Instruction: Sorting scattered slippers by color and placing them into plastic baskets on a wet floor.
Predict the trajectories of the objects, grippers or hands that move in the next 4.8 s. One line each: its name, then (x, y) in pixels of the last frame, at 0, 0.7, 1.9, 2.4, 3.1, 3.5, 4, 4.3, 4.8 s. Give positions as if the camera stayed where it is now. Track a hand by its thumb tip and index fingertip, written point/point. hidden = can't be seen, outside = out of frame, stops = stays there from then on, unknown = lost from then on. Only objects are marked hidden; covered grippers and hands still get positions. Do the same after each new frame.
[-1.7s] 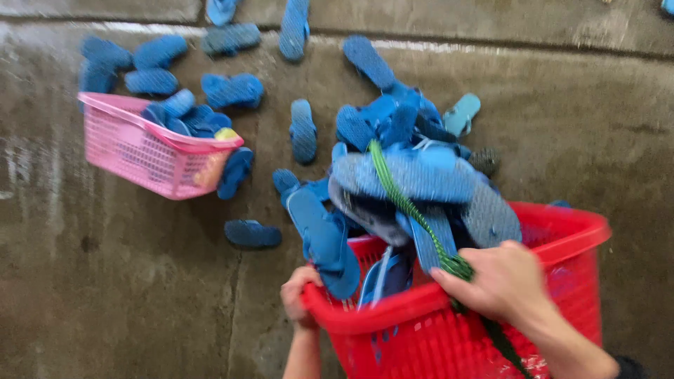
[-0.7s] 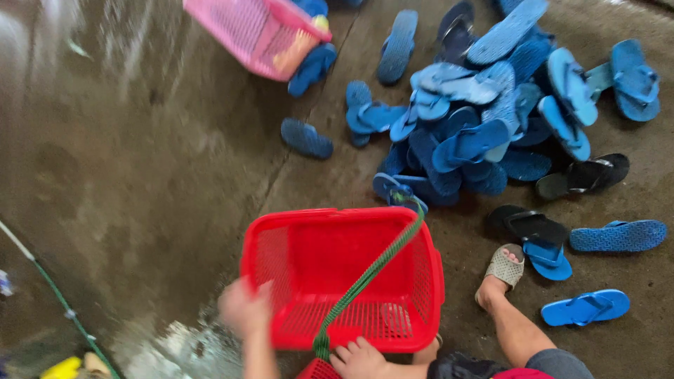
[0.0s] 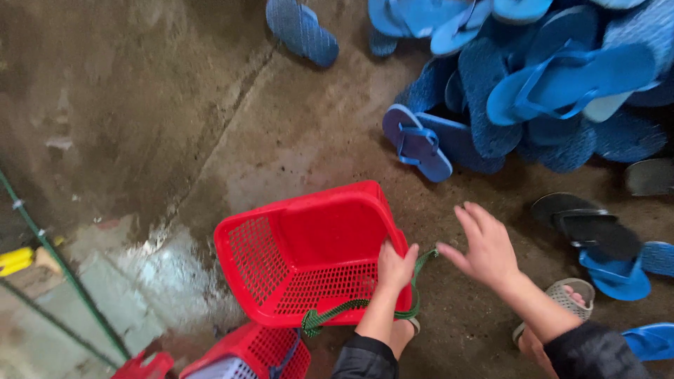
red plastic basket with green rope: (313, 256) (356, 202) (315, 234) (337, 263) (312, 235) (339, 221) (358, 234) stops
black flip-flop: (586, 225) (587, 223) (322, 302) (394, 280) stops
small blue flip-flop: (417, 142) (417, 142) (417, 142) (417, 142) (439, 195) (527, 223) stops
blue flip-flop: (571, 84) (571, 84) (571, 84) (571, 84) (571, 84) (561, 81) (494, 261) (370, 223) (466, 224)
left hand: (416, 247)/(397, 238) (384, 285)/(400, 253) (249, 294)/(248, 277) (385, 287)/(377, 260) (341, 278)/(336, 263) (382, 260)/(383, 243) (452, 246)/(430, 198) (331, 198)/(313, 185) (391, 238)/(382, 211)
right hand: (439, 249)/(458, 208) (521, 233)/(532, 210) (331, 307)/(328, 249) (426, 199)/(439, 197) (474, 166)/(471, 165) (525, 119)/(541, 85) (443, 224)/(464, 235) (508, 173)/(514, 168) (519, 138)/(557, 114)

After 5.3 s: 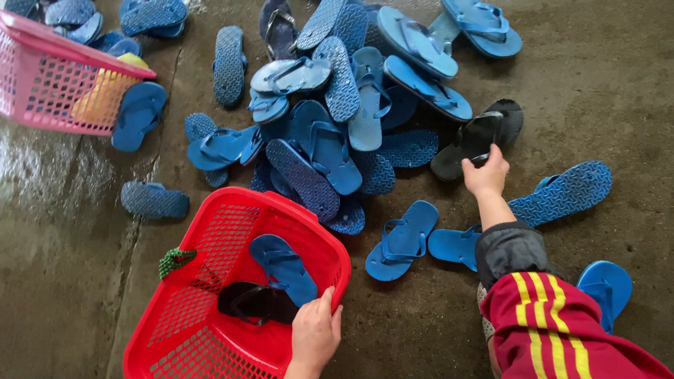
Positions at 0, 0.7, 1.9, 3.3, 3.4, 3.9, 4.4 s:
red plastic basket with green rope: (240, 290) (233, 301) (258, 306) stops
black flip-flop: (478, 139) (494, 102) (302, 254) hidden hidden hidden hidden
blue flip-flop: (459, 247) (459, 247) (468, 257) (304, 253) (293, 254) (284, 278) (284, 278)
blue flip-flop: (603, 293) (603, 293) (603, 293) (461, 233) (452, 229) (303, 259) (294, 239)
large blue flip-flop: (558, 195) (558, 195) (558, 195) (558, 195) (558, 195) (558, 195) (572, 196)
left hand: (339, 309)/(330, 289) (353, 302)/(337, 280) (317, 280)/(291, 255) (316, 285)/(315, 283) (308, 285)/(307, 280) (288, 299)/(286, 290) (309, 263)/(311, 238)
right hand: (465, 159)/(490, 148) (500, 131)/(514, 110) (488, 265)/(478, 244) unknown

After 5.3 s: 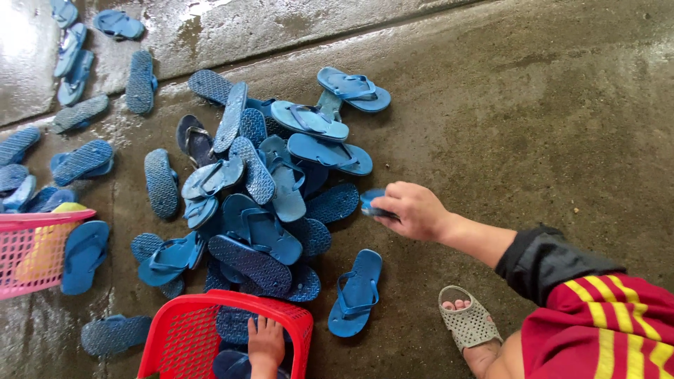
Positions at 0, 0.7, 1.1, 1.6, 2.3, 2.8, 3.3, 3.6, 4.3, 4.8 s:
blue flip-flop: (237, 366) (269, 375) (266, 372) hidden hidden hidden hidden hidden hidden hidden
blue flip-flop: (240, 324) (270, 328) (267, 328) (256, 362) (251, 366) outside stops
large blue flip-flop: (377, 204) (417, 234) stops
dark blue flip-flop: hidden (324, 233) (324, 233) (324, 233) (297, 258) (302, 331) outside outside stops
dark blue flip-flop: (250, 264) (250, 264) (250, 264) (250, 264) (250, 264) (250, 264) (245, 273) (238, 255) outside outside
blue flip-flop: (295, 283) (295, 283) (295, 283) (295, 283) (295, 283) (295, 283) (295, 283) (295, 283) (291, 284) (286, 269)
left hand: (282, 337)/(282, 319) (245, 339)/(236, 350) (253, 320)/(246, 328) (267, 352)/(252, 345) (245, 373)/(240, 362) (270, 340)/(262, 337) outside outside outside outside
right hand: (379, 223)/(377, 210) (435, 290)/(429, 269) (454, 291)/(450, 272) (333, 269)/(324, 244) (334, 259)/(303, 231) (307, 295)/(289, 286) (279, 301)/(261, 275) (271, 268)/(263, 256) (312, 293)/(288, 278) (313, 267)/(294, 262)

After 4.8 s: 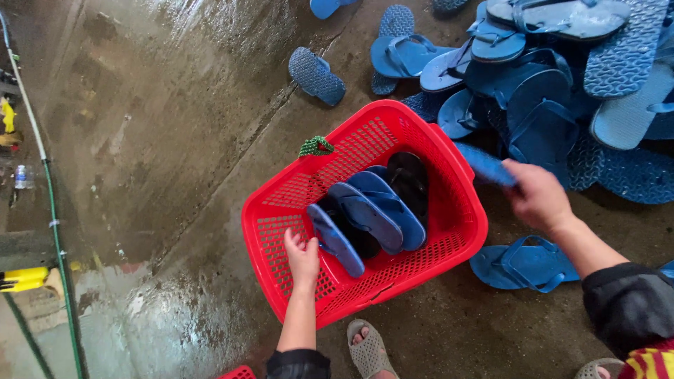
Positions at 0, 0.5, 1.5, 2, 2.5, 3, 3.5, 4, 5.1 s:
dark blue flip-flop: (366, 217) (366, 217) (366, 217) (365, 216) (364, 215) (364, 213) (365, 213) (353, 206) (353, 206)
dark blue flip-flop: (336, 240) (332, 223) (332, 223) (332, 223) (332, 223) (332, 223) (332, 223) (332, 223) hidden
blue flip-flop: (482, 164) (533, 156) (331, 239) (326, 233) stops
dark blue flip-flop: (586, 160) (575, 159) (554, 158) (489, 138) (420, 191) stops
blue flip-flop: hidden hidden hidden hidden (458, 110) (454, 117) (505, 249) stops
dark blue flip-flop: hidden hidden hidden hidden hidden hidden (463, 124) (479, 109) (536, 175)
left hand: (314, 238)/(290, 230) (491, 204)/(468, 139) (355, 215)/(323, 192) (431, 200)/(427, 177) (376, 201)/(356, 193) (386, 209)/(379, 196) (386, 209)/(383, 199) (435, 219)/(403, 176) (453, 185)/(444, 143)
right hand: (512, 191)/(503, 168) (575, 152)/(574, 121) (561, 153)/(582, 150) (632, 161)/(587, 109) (454, 152)/(460, 125) (440, 158)/(468, 113) (461, 148)/(467, 119) (476, 140)/(495, 85) (606, 133)/(611, 115)

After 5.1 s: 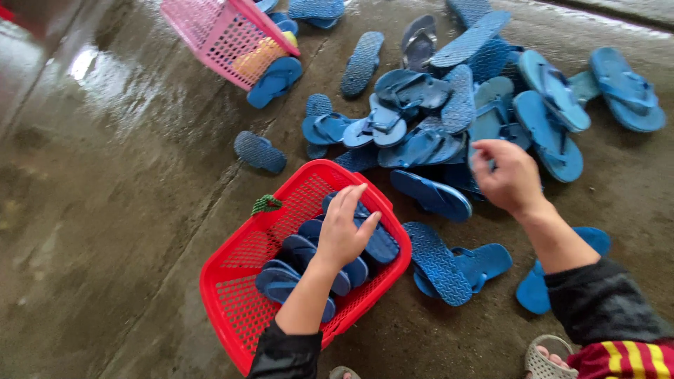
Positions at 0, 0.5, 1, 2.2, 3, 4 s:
dark blue flip-flop: (369, 232) (362, 224) (354, 221) stops
dark blue flip-flop: (431, 195) (438, 199) (316, 238) (305, 277) (312, 238) hidden
pale blue flip-flop: (490, 118) (490, 118) (490, 118) (486, 128) (494, 195) (494, 195)
teal blue flip-flop: (421, 149) (421, 149) (421, 149) (421, 149) (423, 175) (305, 271)
left hand: (378, 214)/(364, 184) (340, 219)/(338, 203) (330, 255)/(322, 213) (320, 273)/(307, 267) (381, 227)/(366, 204) (289, 259)/(270, 251)
right hand: (472, 162)/(470, 150) (472, 220)/(492, 205) (397, 244)/(382, 222) (462, 173)/(491, 141) (439, 173)/(437, 166) (420, 182)/(419, 177)

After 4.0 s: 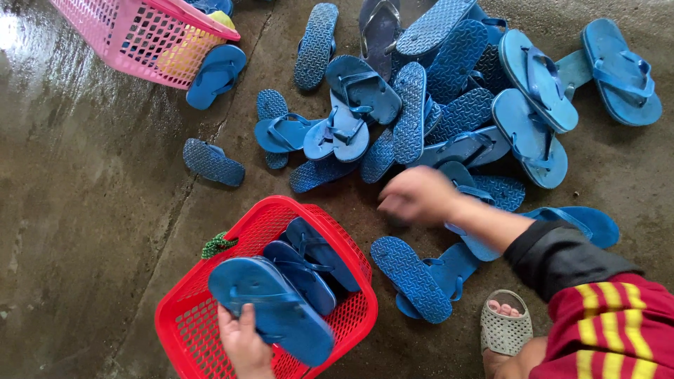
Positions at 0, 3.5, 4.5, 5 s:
teal blue flip-flop: (271, 310) (292, 272) stops
bright blue flip-flop: (529, 138) (399, 199) (455, 223) (455, 223)
blue flip-flop with patterned sole: (410, 113) (410, 113) (404, 118) (406, 137)
left hand: (250, 303)/(230, 292) (379, 227)/(366, 216) (431, 269)/(428, 250) (335, 253)/(334, 240)
right hand: (384, 207)/(383, 199) (301, 282)/(292, 270) (408, 162)/(426, 114) (406, 137)/(415, 114)

